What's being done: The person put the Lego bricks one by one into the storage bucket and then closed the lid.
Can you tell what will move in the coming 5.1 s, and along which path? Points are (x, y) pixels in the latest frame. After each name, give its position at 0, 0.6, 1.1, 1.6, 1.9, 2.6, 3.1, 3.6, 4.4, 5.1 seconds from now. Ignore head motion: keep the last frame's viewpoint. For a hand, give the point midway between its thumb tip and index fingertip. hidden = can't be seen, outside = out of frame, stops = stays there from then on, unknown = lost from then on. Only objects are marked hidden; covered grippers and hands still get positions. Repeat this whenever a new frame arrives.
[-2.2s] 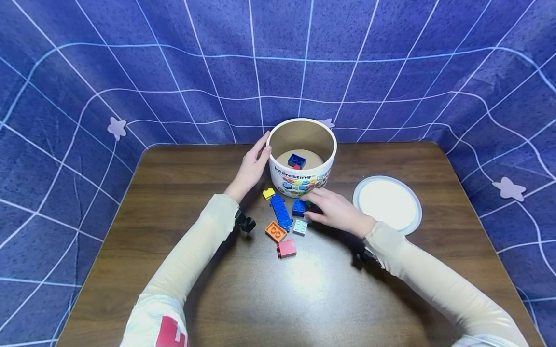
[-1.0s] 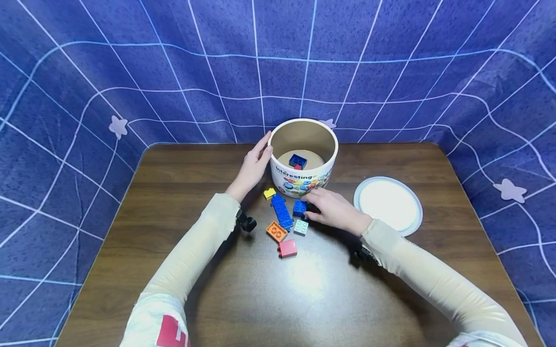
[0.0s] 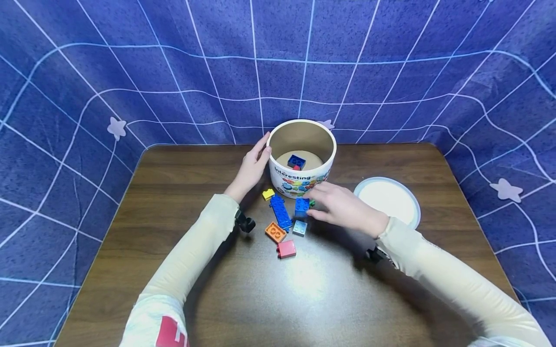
blue square Lego brick: (301, 206) (305, 191) (307, 174) (309, 149) (309, 146) (309, 143) (317, 164) stops
right hand: (299, 206) (302, 192) (306, 175) (308, 150) (307, 145) (306, 143) (308, 143) (308, 154) (306, 174) (301, 203)

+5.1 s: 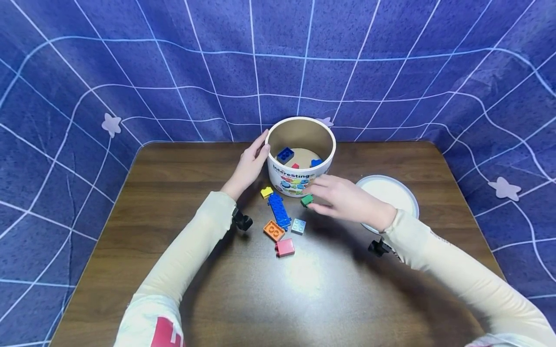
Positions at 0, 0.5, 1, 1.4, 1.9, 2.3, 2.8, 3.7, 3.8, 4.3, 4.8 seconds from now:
pale blue Lego brick: (298, 226) (298, 226) (298, 226) (298, 226) (298, 225) (303, 220) (309, 204) (310, 164) (310, 160) (310, 146) (309, 140)
right hand: (300, 202) (297, 216) (295, 222) (291, 227) (291, 226) (296, 221) (304, 206) (308, 166) (307, 163) (306, 148) (304, 141)

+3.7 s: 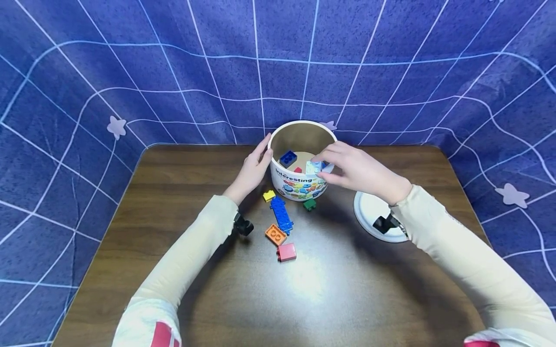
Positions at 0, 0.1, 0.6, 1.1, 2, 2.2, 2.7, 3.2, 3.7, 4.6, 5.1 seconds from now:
pale blue Lego brick: (313, 169) (313, 165) (313, 150) (312, 144) (308, 142) (297, 170) stops
right hand: (310, 170) (310, 166) (309, 151) (307, 144) (304, 140) (305, 141) (308, 156) (313, 172) (313, 197) (308, 206) (306, 206)

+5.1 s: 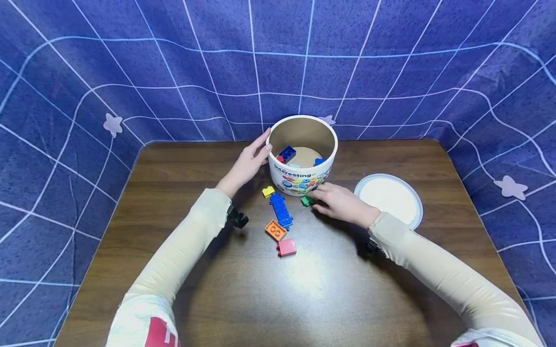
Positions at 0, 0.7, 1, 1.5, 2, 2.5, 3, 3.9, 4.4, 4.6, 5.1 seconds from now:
green Lego brick: (307, 200) (309, 204) (309, 205) (311, 206) (313, 203) (316, 186) (312, 157) (304, 142) (301, 140) (299, 152) hidden
right hand: (305, 202) (306, 205) (306, 206) (307, 208) (309, 205) (313, 188) (309, 162) (301, 146) (298, 145) (296, 144) (300, 153)

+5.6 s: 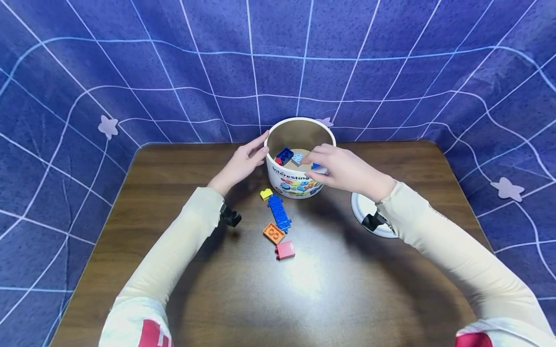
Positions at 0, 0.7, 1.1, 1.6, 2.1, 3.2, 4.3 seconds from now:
large red Lego brick: (285, 251) (285, 251) (285, 251) (285, 251) (284, 251) (296, 242) (311, 193)
right hand: (299, 171) (298, 193) (296, 210) (290, 234) (283, 246) (292, 241) (309, 193)

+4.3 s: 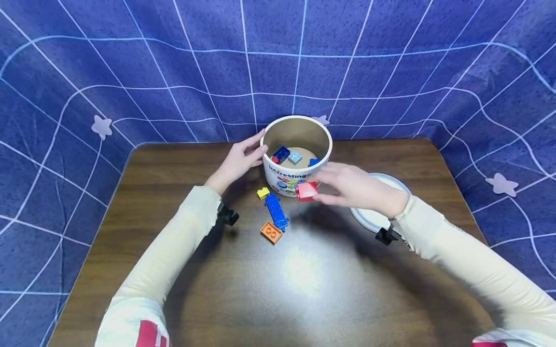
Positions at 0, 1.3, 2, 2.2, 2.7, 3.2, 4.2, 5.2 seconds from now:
large red Lego brick: (307, 191) (310, 143) (302, 145) (291, 164) stops
right hand: (305, 191) (308, 143) (300, 146) (299, 146) (305, 150) (314, 155) (325, 157) (317, 182)

